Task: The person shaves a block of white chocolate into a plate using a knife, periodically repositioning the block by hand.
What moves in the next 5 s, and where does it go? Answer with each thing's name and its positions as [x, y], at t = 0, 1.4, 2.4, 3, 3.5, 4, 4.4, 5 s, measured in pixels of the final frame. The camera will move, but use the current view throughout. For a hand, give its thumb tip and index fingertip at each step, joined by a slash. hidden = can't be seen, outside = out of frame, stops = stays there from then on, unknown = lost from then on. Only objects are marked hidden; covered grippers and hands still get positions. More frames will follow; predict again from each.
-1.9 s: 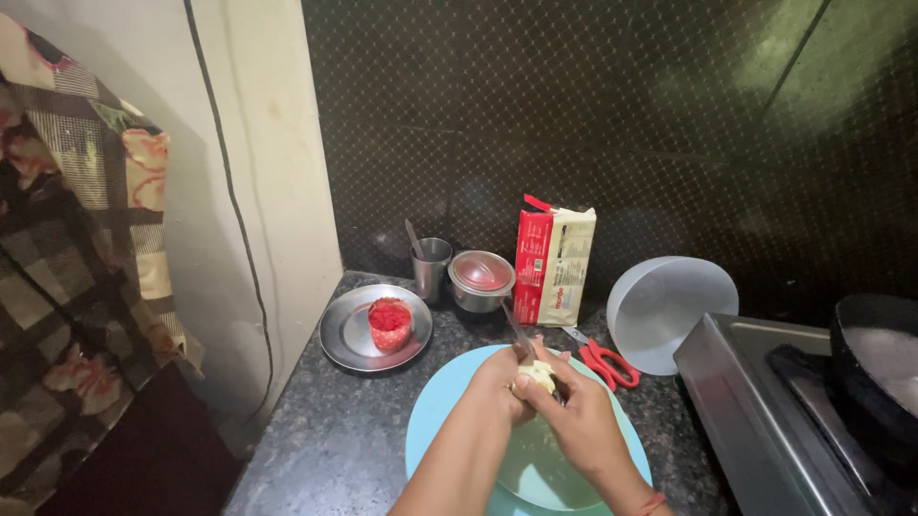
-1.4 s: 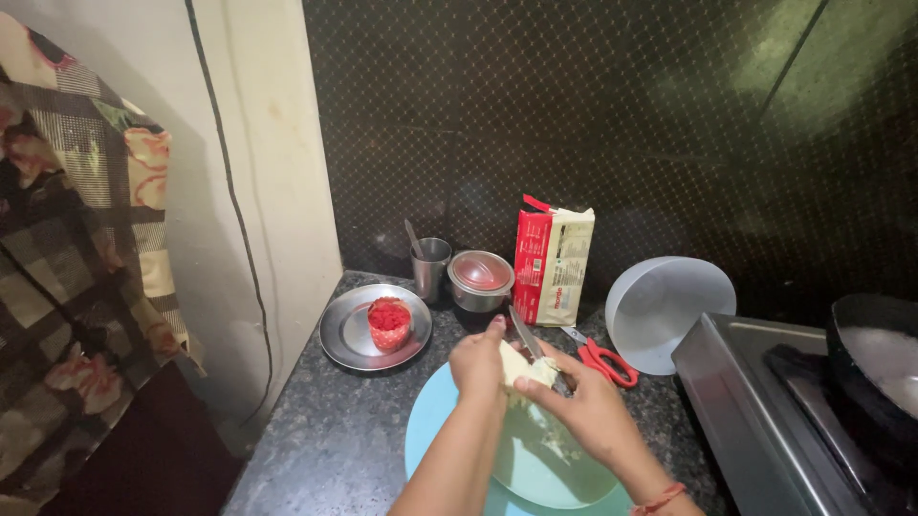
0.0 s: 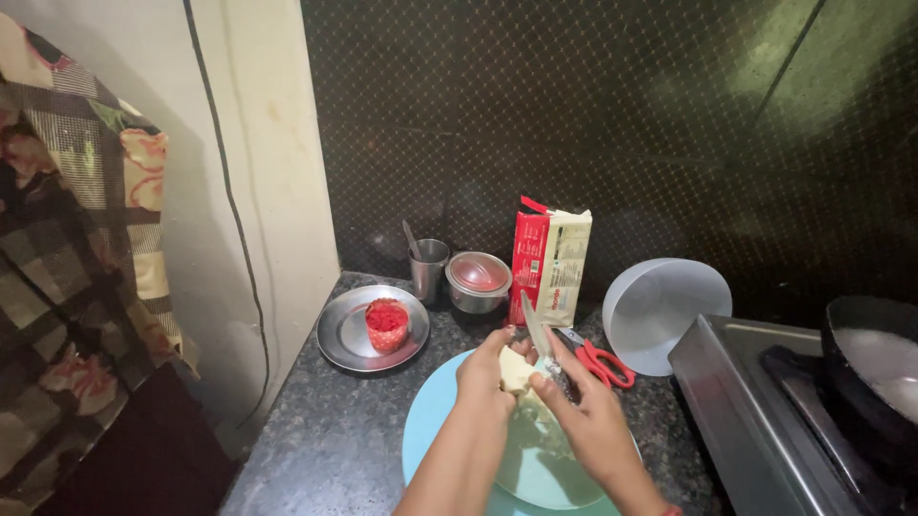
white chocolate block: [516, 370] [538, 374] [531, 380] [510, 362] stops
knife with teal handle: [559, 377] [575, 355] [575, 369] [591, 389] [588, 395] stops
left hand: [510, 329]/[512, 336] [530, 357]/[532, 371] [520, 355]/[519, 372] [490, 337]/[503, 356] stops
right hand: [536, 381]/[547, 333] [566, 347]/[560, 317] [564, 357]/[558, 329] [558, 392]/[574, 339] [565, 403]/[574, 348] [576, 404]/[573, 367] [577, 386]/[575, 371] [570, 389]/[582, 375]

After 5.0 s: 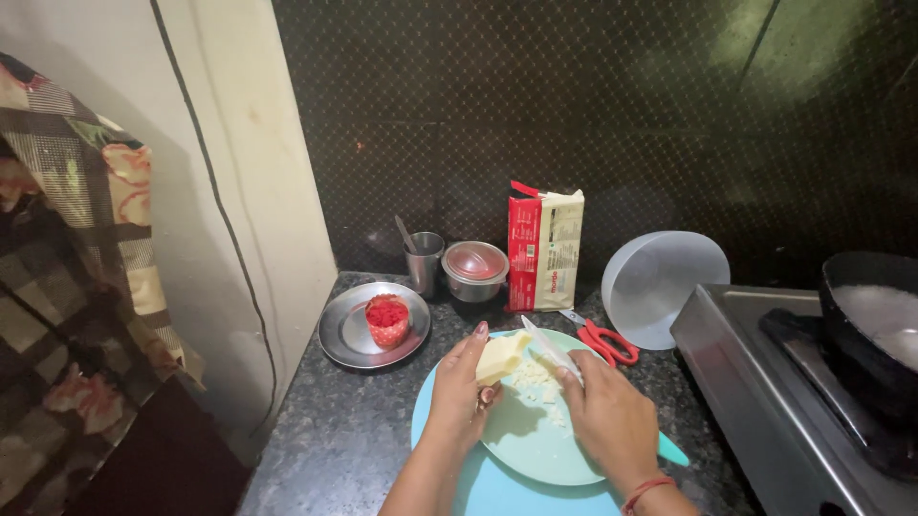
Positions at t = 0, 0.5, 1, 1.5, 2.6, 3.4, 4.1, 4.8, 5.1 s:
right hand: [565, 372]/[577, 357] [572, 388]/[573, 365] [565, 387]/[573, 365] [552, 378]/[571, 368] [558, 371]/[569, 371] [554, 375]/[575, 369] [558, 373]/[574, 376] [573, 367]/[575, 371] [560, 375]/[574, 367]

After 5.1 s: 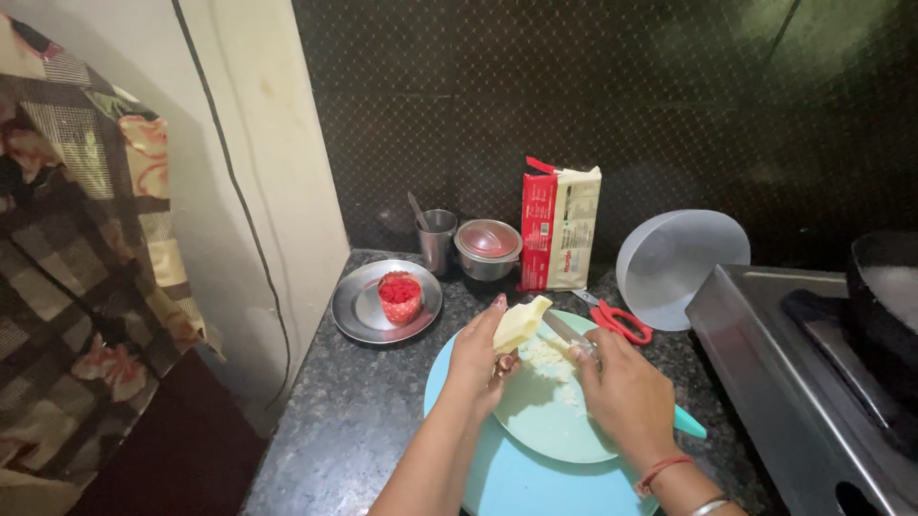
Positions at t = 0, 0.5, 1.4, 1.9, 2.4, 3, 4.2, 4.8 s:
white chocolate block: [519, 324] [526, 338] [545, 338] [548, 345] [538, 343] [516, 333] [535, 339] [546, 343]
knife with teal handle: [602, 358] [599, 356] [591, 328] [585, 342] [589, 334] [593, 345] stops
left hand: [499, 300]/[515, 316] [516, 306]/[511, 328] [549, 309]/[541, 330] [555, 320]/[537, 340] [542, 309]/[522, 332] [500, 300]/[500, 328] [521, 296]/[523, 332] [537, 307]/[542, 334]
right hand: [577, 352]/[591, 346] [584, 366]/[594, 333] [586, 314]/[568, 329] [578, 322]/[561, 324] [569, 324]/[566, 307] [578, 331]/[580, 343] [581, 326]/[570, 311] [577, 320]/[558, 312]

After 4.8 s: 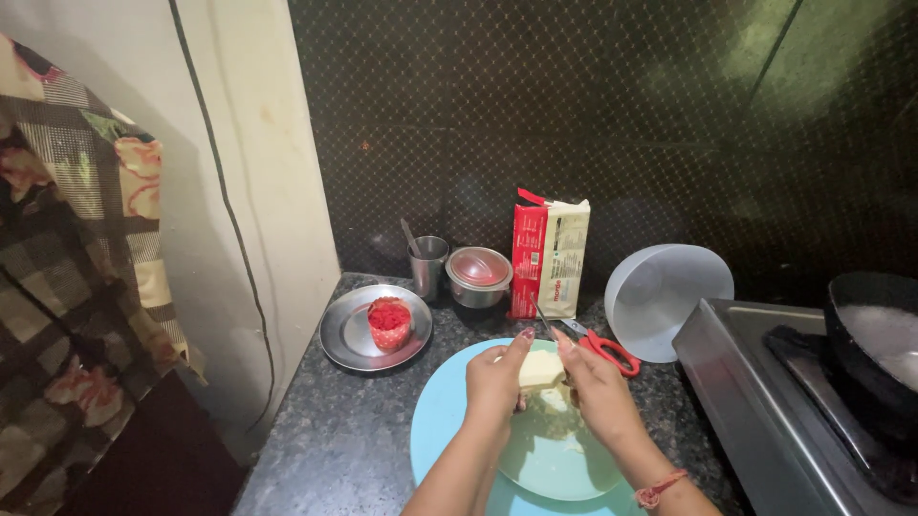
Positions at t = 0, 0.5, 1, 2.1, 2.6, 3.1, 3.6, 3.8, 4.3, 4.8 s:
white chocolate block: [535, 368] [532, 371] [509, 364] [536, 412] [541, 400] [546, 398] [544, 391] [542, 402] [540, 392] [546, 399]
left hand: [527, 333]/[531, 359] [525, 330]/[523, 362] [498, 327]/[488, 351] [561, 373]/[549, 385] [557, 367]/[551, 376] [559, 365]/[558, 369] [560, 358]/[554, 367] [555, 367]/[551, 376] [551, 360]/[559, 368] [546, 352]/[557, 364]
right hand: [566, 346]/[547, 337] [558, 349]/[546, 333] [553, 383]/[567, 352] [552, 382]/[558, 352] [555, 377]/[555, 335] [559, 379]/[557, 344] [560, 372]/[556, 342] [557, 380]/[554, 346] [556, 364]/[562, 330] [563, 354]/[558, 331]

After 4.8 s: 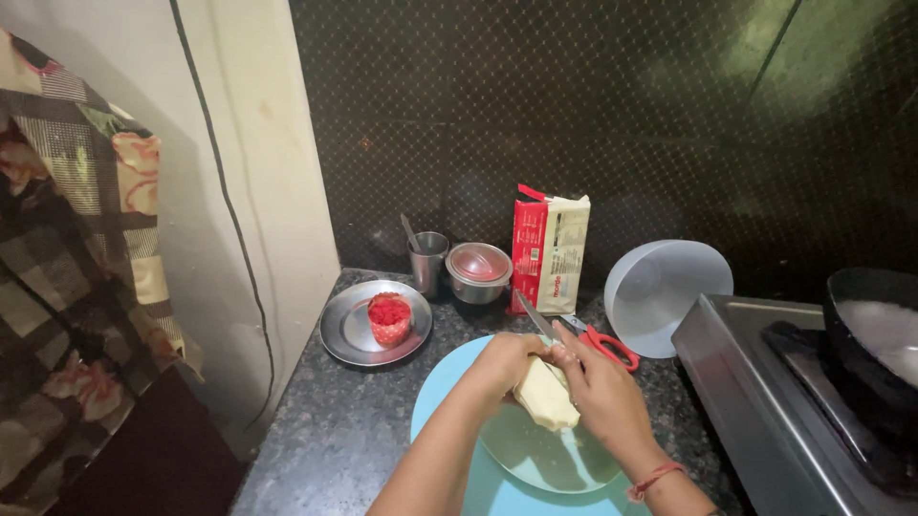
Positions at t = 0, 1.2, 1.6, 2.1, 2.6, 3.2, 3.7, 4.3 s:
white chocolate block: [545, 394] [520, 391] [536, 378] [549, 369] [548, 367] [546, 363] [517, 357] [507, 358]
knife with teal handle: [572, 360] [583, 367] [585, 376] [583, 363] [581, 366] [581, 363] [569, 371] [577, 363]
left hand: [545, 347]/[556, 359] [515, 346]/[509, 356] [531, 349]/[540, 354] [552, 345]/[549, 365] [544, 340]/[540, 362] [545, 339]/[539, 360] [513, 330]/[492, 346] [507, 334]/[486, 348]
right hand: [562, 349]/[558, 326] [562, 377]/[571, 363] [585, 354]/[570, 345] [577, 344]/[562, 339] [569, 338]/[545, 334] [571, 338]/[548, 337] [554, 377]/[555, 333] [565, 358]/[563, 335]

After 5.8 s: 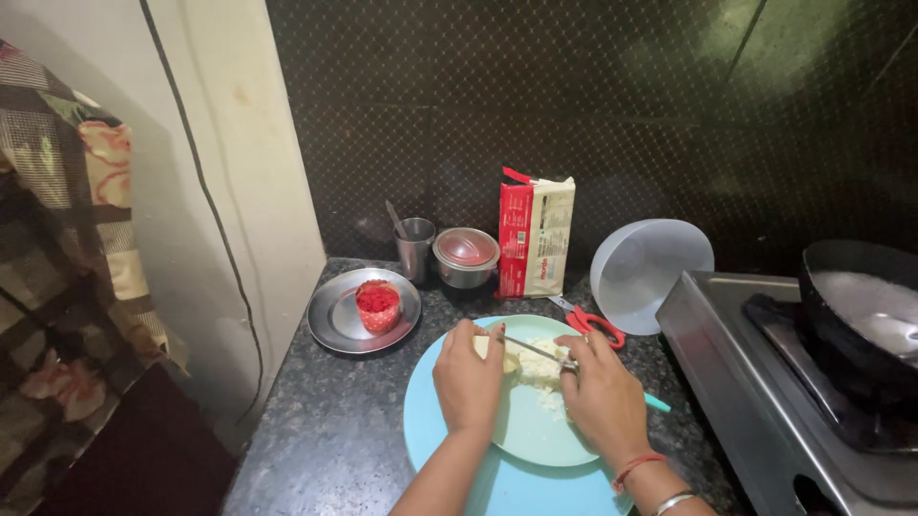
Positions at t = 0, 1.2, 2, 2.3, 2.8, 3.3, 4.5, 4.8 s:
white chocolate block: [496, 353] [493, 346] [479, 336] [482, 339] [487, 341] [504, 334] [516, 339] [512, 339]
knife with teal handle: [574, 367] [571, 355] [562, 321] [543, 328] [553, 331] [560, 334] [548, 327] [537, 331]
left hand: [499, 328]/[479, 340] [496, 325]/[477, 332] [470, 311]/[462, 331] [473, 313]/[466, 336] [478, 314]/[468, 333] [503, 321]/[493, 331] [506, 323]/[512, 333] [495, 318]/[502, 336]
right hand: [566, 371]/[561, 345] [557, 370]/[565, 334] [556, 345]/[553, 326] [531, 352]/[523, 329] [546, 351]/[542, 338] [542, 340]/[543, 319] [519, 333]/[528, 284] [511, 331]/[516, 298]

